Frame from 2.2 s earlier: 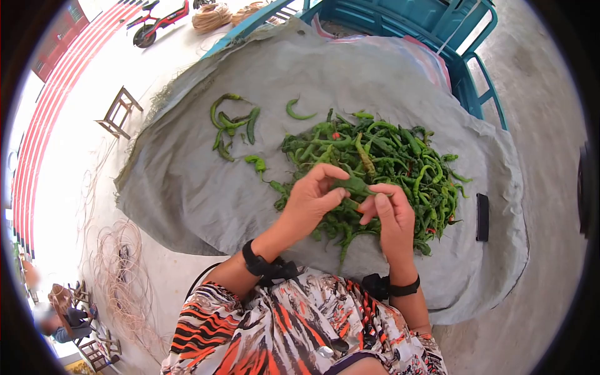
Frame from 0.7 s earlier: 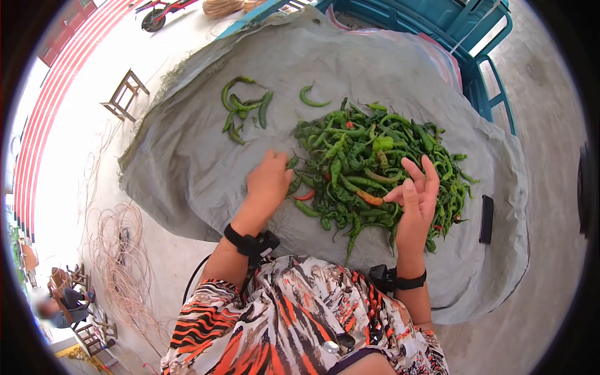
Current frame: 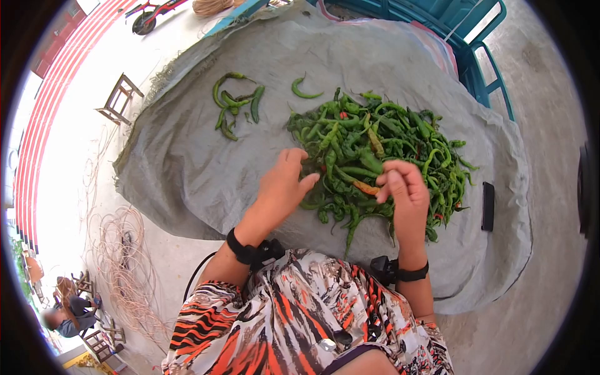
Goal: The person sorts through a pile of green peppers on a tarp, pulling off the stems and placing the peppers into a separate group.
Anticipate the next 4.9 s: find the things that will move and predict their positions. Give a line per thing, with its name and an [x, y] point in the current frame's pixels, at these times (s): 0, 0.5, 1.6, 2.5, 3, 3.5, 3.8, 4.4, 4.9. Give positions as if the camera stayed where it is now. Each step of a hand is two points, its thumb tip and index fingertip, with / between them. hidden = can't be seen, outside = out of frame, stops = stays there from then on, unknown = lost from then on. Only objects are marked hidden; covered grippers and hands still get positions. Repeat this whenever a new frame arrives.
wrinkled green pepper: hidden hidden [298, 128] [362, 176] [385, 167] hidden hidden hidden hidden
crescent-shaped green pepper: [301, 94] [301, 94] [301, 94] [301, 94] [301, 94] [301, 94] [301, 94] [300, 80] hidden
left hand: [314, 180]/[307, 158] [330, 162]/[319, 144] [298, 133]/[296, 119] [343, 182]/[347, 168] [340, 166]/[341, 164] [354, 183]/[356, 173] [331, 137]/[330, 127] [313, 102]/[308, 94] [330, 106]/[321, 101]
right hand: [392, 174]/[386, 164] [351, 196]/[348, 175] [380, 181]/[382, 160] [386, 179]/[381, 174] [404, 174]/[399, 164] [366, 191]/[366, 176] [379, 184]/[381, 169] [362, 203]/[359, 187] [358, 206]/[354, 191]

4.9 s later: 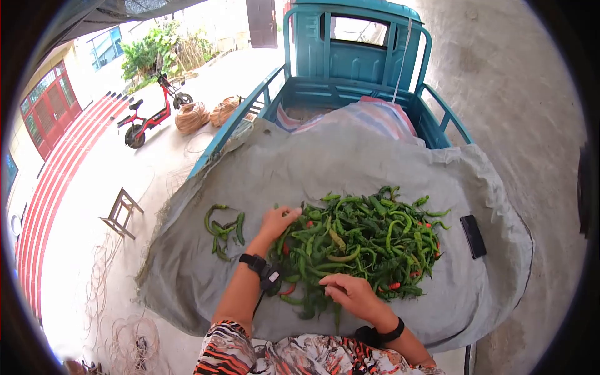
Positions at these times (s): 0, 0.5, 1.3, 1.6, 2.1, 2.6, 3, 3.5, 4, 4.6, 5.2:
crescent-shaped green pepper: hidden hidden [312, 237] [312, 244] [335, 265] [354, 236] [357, 220] stops
plump green pepper: hidden hidden [334, 258] [345, 244] hidden hidden hidden hidden hidden hidden hidden
straight dark green pepper: hidden hidden hidden hidden hidden hidden [320, 242] [324, 263] hidden hidden hidden
left hand: [298, 217]/[291, 214] [307, 224]/[302, 217] [332, 266]/[334, 254] [319, 252]/[320, 241] [322, 266]/[330, 266] [308, 246]/[315, 232] [307, 248]/[312, 239] [314, 264]/[314, 255] [291, 212]/[288, 203] [321, 224]/[318, 209] [309, 230]/[307, 222]
right hand: [329, 292]/[323, 282] [336, 287]/[331, 280] [349, 256]/[346, 252] [364, 248]/[361, 241] [346, 261]/[342, 256] [370, 247]/[369, 240] [359, 258]/[358, 246] [342, 265]/[339, 256] [334, 271]/[331, 256] [338, 271]/[335, 259] [345, 264]/[341, 253]

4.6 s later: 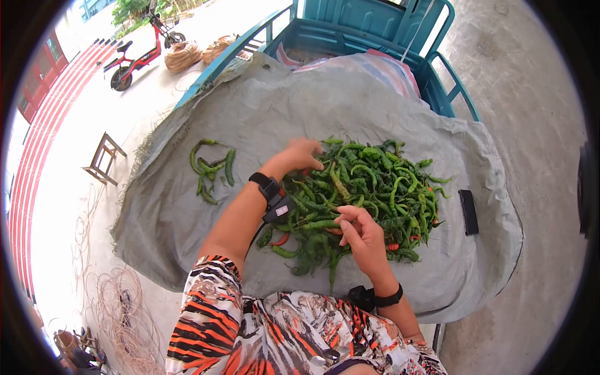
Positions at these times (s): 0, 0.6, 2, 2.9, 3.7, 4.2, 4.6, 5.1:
thick green pepper: hidden [308, 168] [344, 205] hidden hidden hidden hidden hidden
left hand: [320, 168]/[318, 152] [314, 174]/[313, 164] [315, 210]/[316, 202] [304, 194]/[315, 185] [320, 215]/[322, 200] [318, 226]/[322, 203] [314, 231]/[320, 206] [318, 222]/[324, 202]
right hand: [343, 224]/[340, 210] [352, 217]/[347, 205] [376, 204]/[366, 200] [356, 220]/[348, 210] [353, 211]/[350, 197] [364, 206]/[362, 200] [357, 206]/[357, 190] [339, 221]/[339, 212]

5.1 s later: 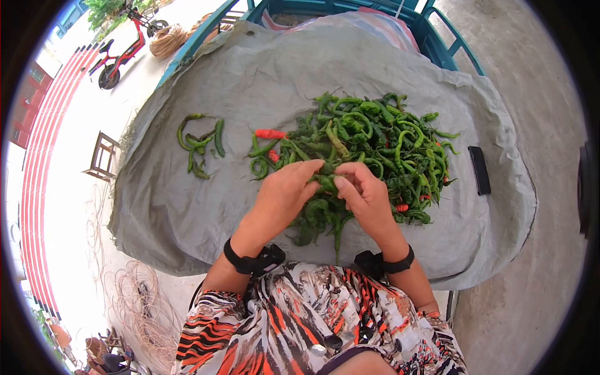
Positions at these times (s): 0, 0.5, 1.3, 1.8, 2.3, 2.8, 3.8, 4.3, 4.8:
left hand: [315, 186]/[319, 163] [311, 200]/[325, 184] [323, 192]/[323, 162] [308, 161]/[305, 156] [314, 101]/[313, 89] [336, 112]/[330, 98] [344, 116]/[335, 116] [343, 129]/[345, 124] [337, 155]/[348, 139]
right hand: [337, 182]/[337, 172] [343, 177]/[343, 174] [349, 176]/[346, 166] [363, 164]/[362, 152] [381, 172]/[380, 160] [375, 175]/[372, 163] [367, 178]/[362, 171] [372, 181]/[366, 175] [371, 180]/[366, 166]

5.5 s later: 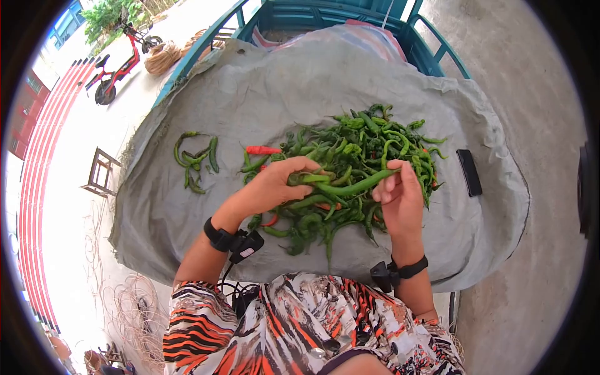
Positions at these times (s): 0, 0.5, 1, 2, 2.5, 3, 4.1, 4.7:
long curved green pepper: [354, 187] [361, 177] [307, 120] [307, 120] [307, 120] [307, 120] hidden hidden
curled light green pepper: [311, 178] [309, 143] [294, 134] [305, 151] hidden hidden hidden hidden
pointed green pepper: hidden [273, 155] [319, 166] hidden hidden hidden hidden hidden
arched green pepper: hidden hidden [281, 193] [303, 198] [334, 158] hidden hidden hidden
left hand: [309, 190]/[320, 169] [295, 151]/[300, 141] [287, 144]/[296, 138] [312, 160]/[321, 160] [319, 172]/[322, 171] [323, 197]/[329, 188] [306, 179]/[312, 164] [313, 200]/[310, 195]
right hand: [411, 165]/[390, 165] [420, 157]/[398, 157] [349, 163]/[337, 160] [322, 189]/[319, 201] [359, 172]/[351, 190] [333, 174]/[328, 168] [360, 192]/[353, 188] [352, 185]/[344, 183]

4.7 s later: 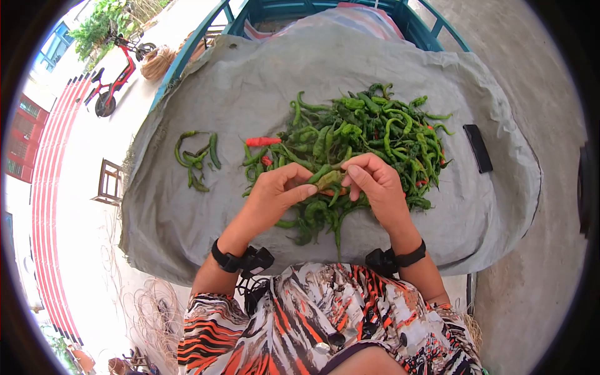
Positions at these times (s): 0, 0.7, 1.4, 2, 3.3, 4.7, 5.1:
olive green pepper: [328, 180] [288, 155] hidden hidden hidden hidden hidden
left hand: [313, 188]/[310, 183] [270, 158]/[271, 153] [318, 188]/[318, 181] [314, 178]/[322, 159] [301, 179]/[296, 154] [271, 175]/[268, 187] [302, 183]/[299, 163]
right hand: [353, 169]/[345, 167] [357, 167]/[349, 165] [355, 178]/[346, 176] [354, 187]/[352, 178] [353, 196]/[347, 178] [347, 189]/[345, 179] [352, 179]/[351, 175]

